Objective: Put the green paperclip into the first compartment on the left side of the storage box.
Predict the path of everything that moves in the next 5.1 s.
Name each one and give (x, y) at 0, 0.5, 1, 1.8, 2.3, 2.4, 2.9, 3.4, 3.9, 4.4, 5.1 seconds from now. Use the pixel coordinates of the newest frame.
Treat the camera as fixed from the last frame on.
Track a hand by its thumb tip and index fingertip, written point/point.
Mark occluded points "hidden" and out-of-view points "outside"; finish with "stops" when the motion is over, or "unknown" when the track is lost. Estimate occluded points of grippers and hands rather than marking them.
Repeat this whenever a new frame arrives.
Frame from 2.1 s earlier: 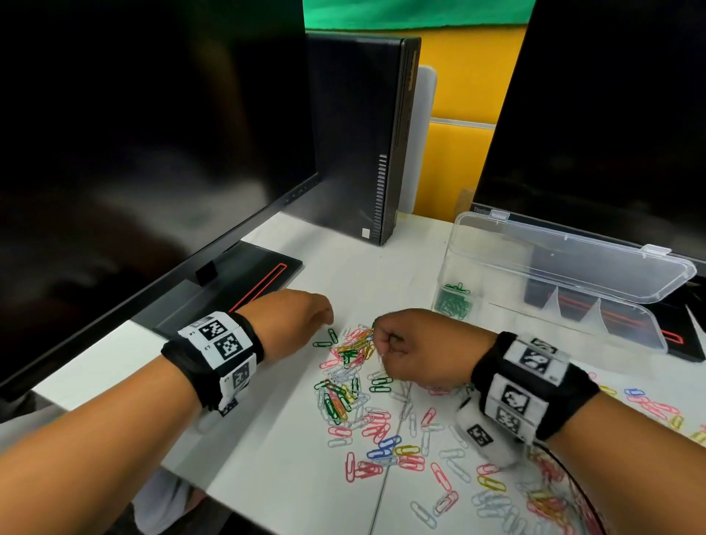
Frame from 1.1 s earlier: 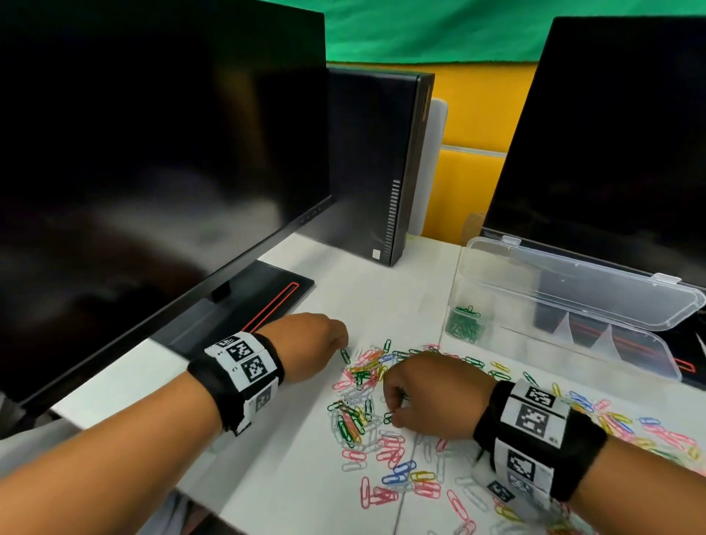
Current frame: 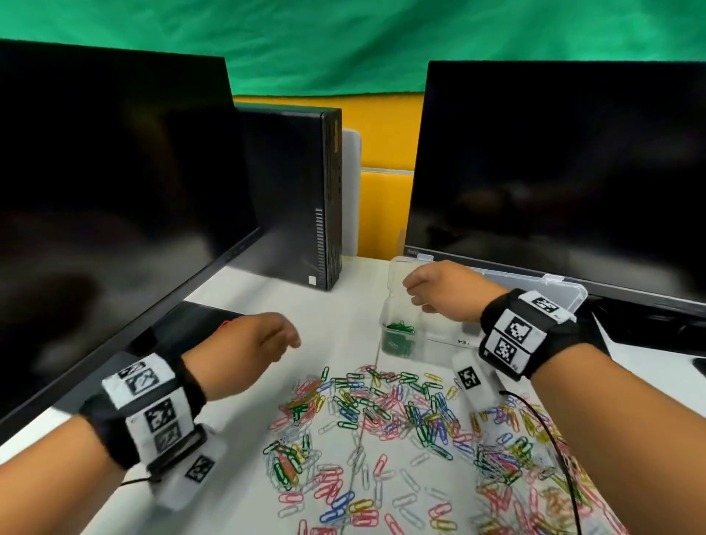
left hand: (287, 332)/(296, 351) (357, 295)/(374, 298) (380, 316)/(373, 327) (379, 317)/(369, 328) (383, 296)/(384, 302) (382, 297)/(387, 302) (383, 297)/(399, 295) (402, 290)/(415, 287) (326, 361)/(317, 366) (315, 353)/(316, 360) (317, 345)/(329, 341)
right hand: (420, 292)/(405, 290) (403, 316)/(398, 320) (390, 318)/(404, 322) (390, 325)/(393, 330) (405, 313)/(400, 315) (408, 310)/(404, 314) (408, 318)/(405, 307) (435, 310)/(425, 310) (419, 372)/(398, 370) (424, 355)/(411, 353) (420, 367)/(430, 376)

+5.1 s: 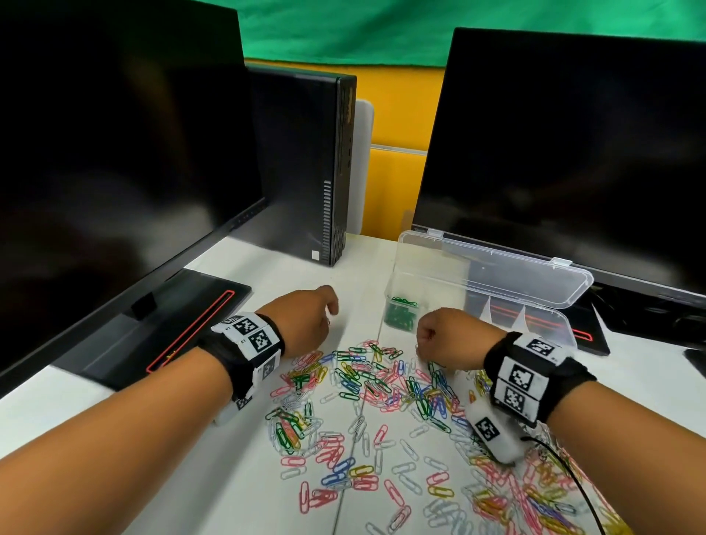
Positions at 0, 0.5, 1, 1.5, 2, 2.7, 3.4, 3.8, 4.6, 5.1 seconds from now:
left hand: (321, 318)/(333, 315) (343, 354)/(340, 351) (338, 323)/(317, 331) (350, 353)/(341, 350) (342, 347)/(338, 342) (338, 355)/(345, 355) (337, 351)/(339, 343) (335, 348)/(331, 353) (338, 331)/(334, 333) (342, 313)/(337, 315)
right hand: (423, 345)/(433, 353) (374, 331)/(378, 339) (398, 309)/(394, 315) (392, 339)/(398, 344) (393, 327)/(397, 328) (357, 338)/(359, 340) (349, 331)/(349, 342) (360, 325)/(361, 327) (361, 350)/(362, 349) (414, 271)/(412, 277)

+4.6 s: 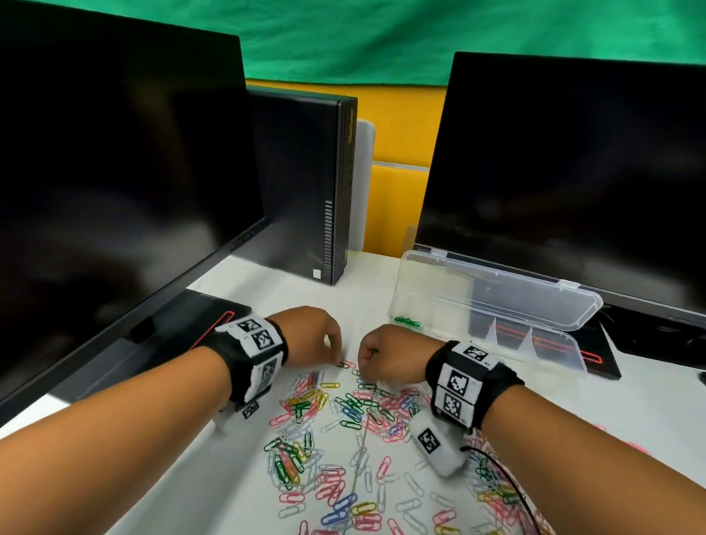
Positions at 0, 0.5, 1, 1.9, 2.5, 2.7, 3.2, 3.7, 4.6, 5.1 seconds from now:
left hand: (339, 354)/(335, 356) (343, 336)/(339, 338) (405, 301)/(409, 298) (403, 380)/(415, 373) (397, 375)/(391, 376) (388, 355)/(381, 358) (392, 365)/(387, 373) (362, 356)/(366, 370) (371, 376)/(370, 374) (369, 340)/(360, 358)
right hand: (363, 375)/(364, 375) (417, 293)/(415, 298) (455, 340)/(442, 346) (456, 374)/(447, 376) (446, 380)/(446, 388) (439, 383)/(444, 385) (440, 385)/(445, 386) (444, 381)/(453, 380) (443, 402)/(450, 404) (443, 380)/(419, 394)

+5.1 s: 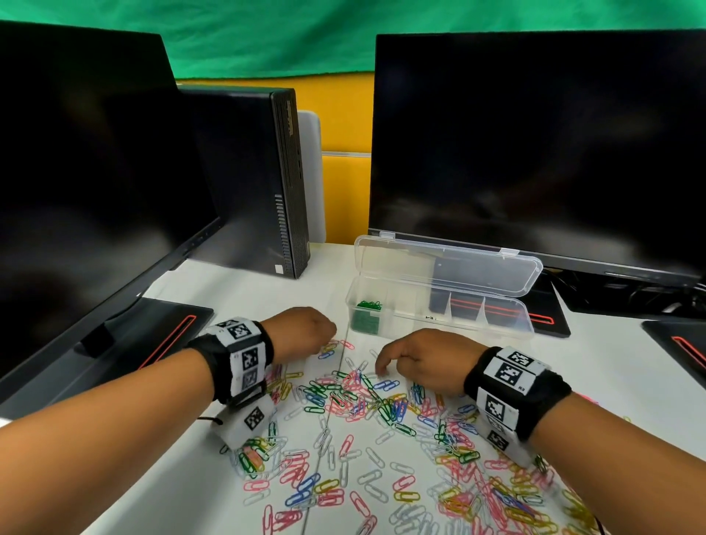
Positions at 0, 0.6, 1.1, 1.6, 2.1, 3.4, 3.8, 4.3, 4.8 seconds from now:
small bunch of green paperclips: hidden hidden hidden (299, 352) hidden (284, 348) (302, 312) (359, 286) hidden
left hand: (328, 327)/(319, 345) (339, 360)/(338, 364) (334, 364)/(328, 365) (315, 345)/(321, 351) (310, 375)/(311, 373) (297, 342)/(300, 341) (315, 302)/(329, 300) (362, 272)/(373, 273) (315, 338)/(318, 343)
right hand: (400, 356)/(379, 373) (382, 370)/(375, 372) (386, 370)/(376, 371) (377, 369)/(391, 375) (371, 375)/(392, 372) (339, 377)/(336, 378) (334, 381)/(337, 383) (334, 386)/(332, 394) (357, 316)/(360, 311)

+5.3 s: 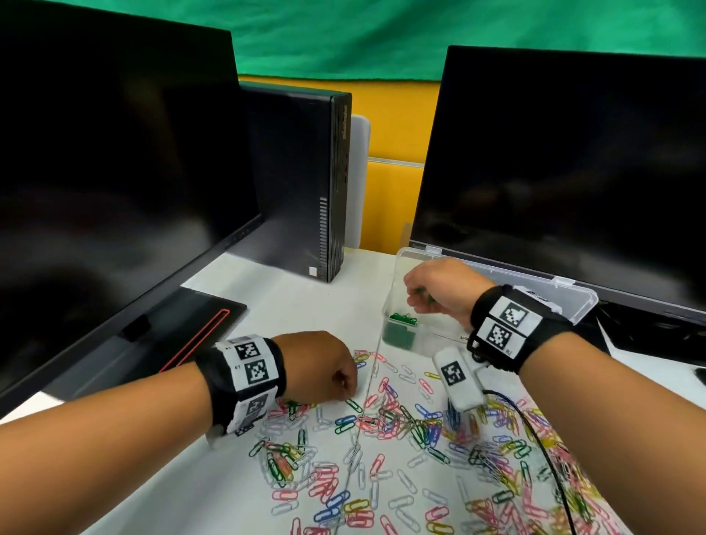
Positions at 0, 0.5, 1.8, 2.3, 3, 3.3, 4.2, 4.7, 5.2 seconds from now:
small bunch of green paperclips: hidden hidden hidden hidden (249, 357) (244, 388) hidden hidden hidden
left hand: (350, 388)/(355, 393) (339, 373)/(339, 376) (282, 336)/(259, 351) (295, 404)/(306, 403) (266, 350)/(244, 359) (255, 384)/(264, 384) (255, 421)/(257, 426) (262, 431)/(260, 428) (261, 427)/(260, 423)
right hand: (408, 283)/(403, 287) (414, 399)/(413, 401) (300, 392)/(306, 389) (324, 401)/(314, 394) (326, 432)/(330, 438) (326, 409)/(331, 404) (321, 409)/(310, 416) (323, 423)/(327, 431) (295, 426)/(310, 433)

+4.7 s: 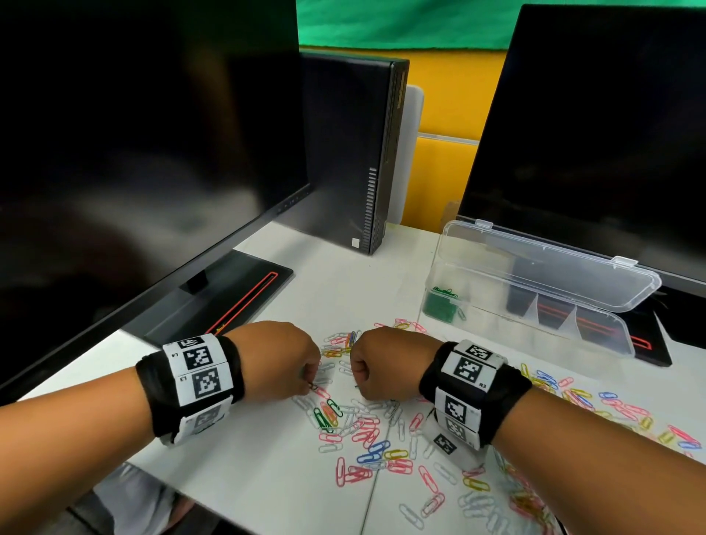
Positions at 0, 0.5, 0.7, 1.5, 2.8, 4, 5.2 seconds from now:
left hand: (310, 381)/(307, 379) (309, 377)/(307, 374) (306, 376)/(306, 378) (318, 384)/(320, 390) (405, 301)/(401, 301) (429, 277)/(435, 258) (443, 290)/(448, 268)
right hand: (366, 379)/(371, 386) (341, 378)/(354, 386) (342, 398)/(351, 389) (347, 371)/(356, 381) (449, 279)/(444, 287) (469, 313)/(463, 305) (491, 330)/(475, 336)

